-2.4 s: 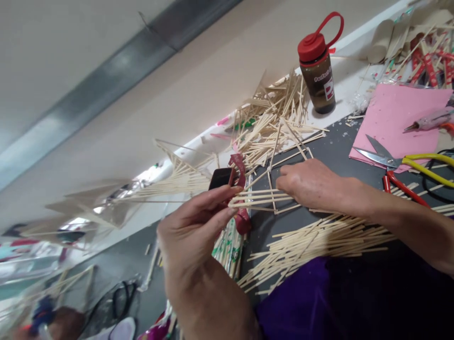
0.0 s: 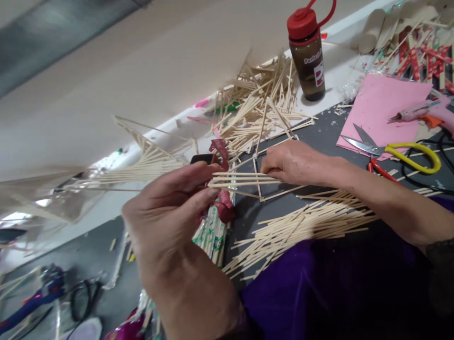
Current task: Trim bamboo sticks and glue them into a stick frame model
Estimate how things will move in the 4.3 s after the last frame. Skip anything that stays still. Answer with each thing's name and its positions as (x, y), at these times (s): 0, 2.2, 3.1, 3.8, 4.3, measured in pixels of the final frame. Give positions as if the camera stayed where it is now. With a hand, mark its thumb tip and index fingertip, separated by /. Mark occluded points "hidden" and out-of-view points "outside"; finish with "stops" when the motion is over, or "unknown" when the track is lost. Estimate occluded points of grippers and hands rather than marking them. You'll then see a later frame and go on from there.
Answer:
bamboo stick: (257, 175) (278, 261) (278, 261) (278, 261) (285, 251)
bamboo stick: hidden (307, 202) (266, 284) (281, 250) (300, 173)
right hand: (272, 170)/(266, 178) (313, 213)/(318, 212) (278, 276)/(286, 274) (284, 253)/(291, 254) (283, 171)/(295, 177)

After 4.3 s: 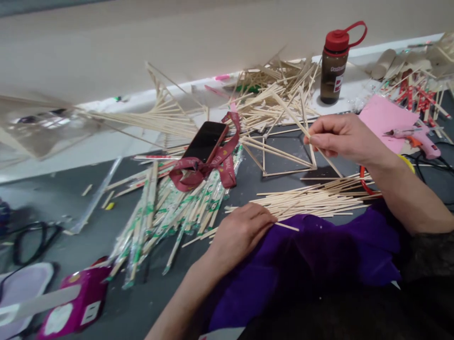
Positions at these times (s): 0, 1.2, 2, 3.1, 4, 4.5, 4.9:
bamboo stick: (275, 223) (263, 217) stops
bamboo stick: (316, 145) (274, 146) (269, 151) (265, 149) (269, 149) stops
left hand: (273, 222)/(277, 224) (241, 151)/(231, 130) (241, 152)/(233, 137) (243, 150)/(231, 135) (247, 151)/(234, 134) stops
right hand: (304, 140)/(310, 148) (274, 147)/(281, 154) unknown

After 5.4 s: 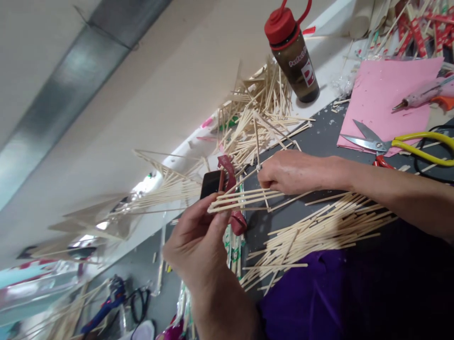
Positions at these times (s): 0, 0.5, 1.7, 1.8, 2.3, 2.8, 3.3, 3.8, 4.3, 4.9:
left hand: (230, 205)/(212, 195) (228, 206)/(215, 196) (224, 212)/(206, 205) (224, 211)/(206, 205) (229, 207)/(208, 200) (234, 203)/(212, 196) stops
right hand: (272, 183)/(272, 193) (272, 185)/(272, 194) (263, 198)/(270, 204) (265, 197)/(271, 204) (272, 185)/(273, 196) (272, 182)/(275, 195) (275, 181)/(273, 192) (274, 182)/(274, 190) (274, 181)/(274, 189) (274, 170)/(273, 180)

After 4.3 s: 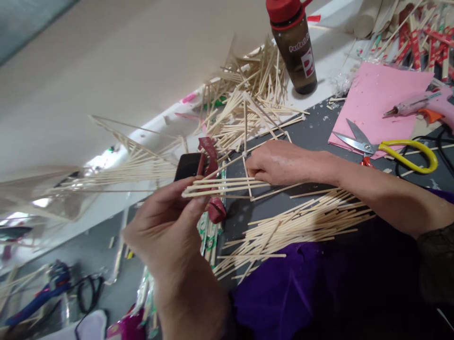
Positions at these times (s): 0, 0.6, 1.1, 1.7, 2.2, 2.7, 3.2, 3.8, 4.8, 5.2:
bamboo stick: (243, 179) (246, 178) (247, 178) (247, 178) (248, 175) (208, 275) (289, 284) (294, 287) (276, 291) (268, 295)
scissors with red and yellow handles: (374, 150) (374, 150) (374, 150) (374, 150) (374, 150) (374, 150) (374, 150) (374, 150) (379, 148) (406, 90)
left hand: (213, 190)/(189, 179) (211, 191)/(188, 178) (212, 191)/(190, 178) (211, 191)/(193, 178) (213, 192)/(180, 173) (170, 227)/(187, 229) (303, 243)/(295, 234) (323, 247)/(311, 238) (284, 242)/(287, 223) (274, 241)/(279, 223)
right hand: (260, 172)/(259, 180) (261, 161)/(259, 171) (308, 169)/(307, 174) (310, 172)/(309, 177) (310, 170)/(308, 174) (285, 207)/(287, 210) (288, 249)/(296, 227) (312, 243)/(316, 227) (402, 148)/(407, 145) (419, 106)/(423, 99)

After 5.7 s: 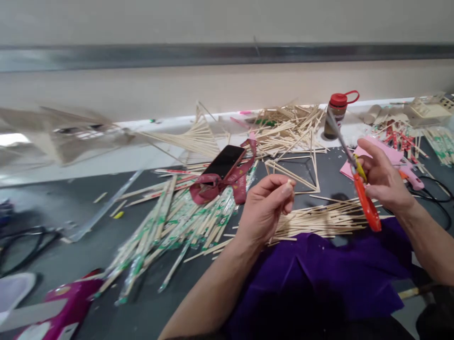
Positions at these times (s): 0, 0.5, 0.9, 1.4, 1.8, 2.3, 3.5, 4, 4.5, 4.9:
bamboo stick: (285, 194) (246, 172) (259, 176) (266, 180) (269, 178) (270, 172) (271, 180) (268, 168) (265, 175) (259, 172)
scissors with red and yellow handles: (356, 170) (298, 181) (296, 183) (295, 187) (298, 186) (298, 180) (307, 184) (302, 178) (302, 182) (304, 183)
left hand: (298, 184)/(290, 185) (255, 174)/(247, 178) (266, 176)/(257, 181) (271, 183)/(264, 185) (273, 182)/(268, 184) (261, 179)/(263, 183) (270, 193)/(264, 201) (261, 180)/(262, 184) (258, 182)/(262, 186) (254, 179)/(255, 193)
right hand: (360, 187)/(357, 141) (307, 207)/(288, 166) (304, 207)/(285, 169) (294, 212)/(279, 164) (300, 196)/(282, 168) (298, 194)/(286, 164) (313, 191)/(289, 175) (305, 191)/(292, 165) (305, 195)/(289, 170) (308, 191)/(291, 172)

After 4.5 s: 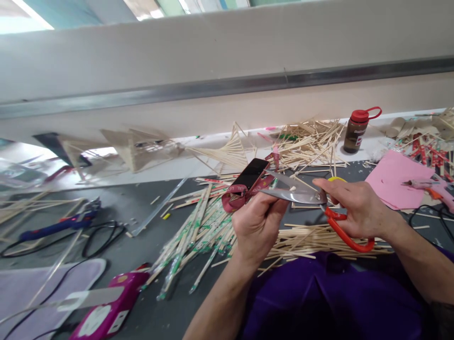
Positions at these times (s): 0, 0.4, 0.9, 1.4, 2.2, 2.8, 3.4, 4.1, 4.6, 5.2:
left hand: (285, 197)/(288, 201) (283, 195)/(282, 207) (291, 198)/(294, 203) (293, 201)/(293, 211) (294, 193)/(291, 204) (287, 195)/(292, 204) (293, 202)/(294, 223) (291, 194)/(288, 203) stops
right hand: (328, 211)/(313, 186) (331, 207)/(314, 188) (327, 211)/(316, 189) (323, 212)/(313, 190) (333, 204)/(319, 188) (326, 210)/(312, 192) (338, 209)/(320, 202) (332, 208)/(321, 201) (334, 206)/(323, 198) (331, 208)/(321, 200)

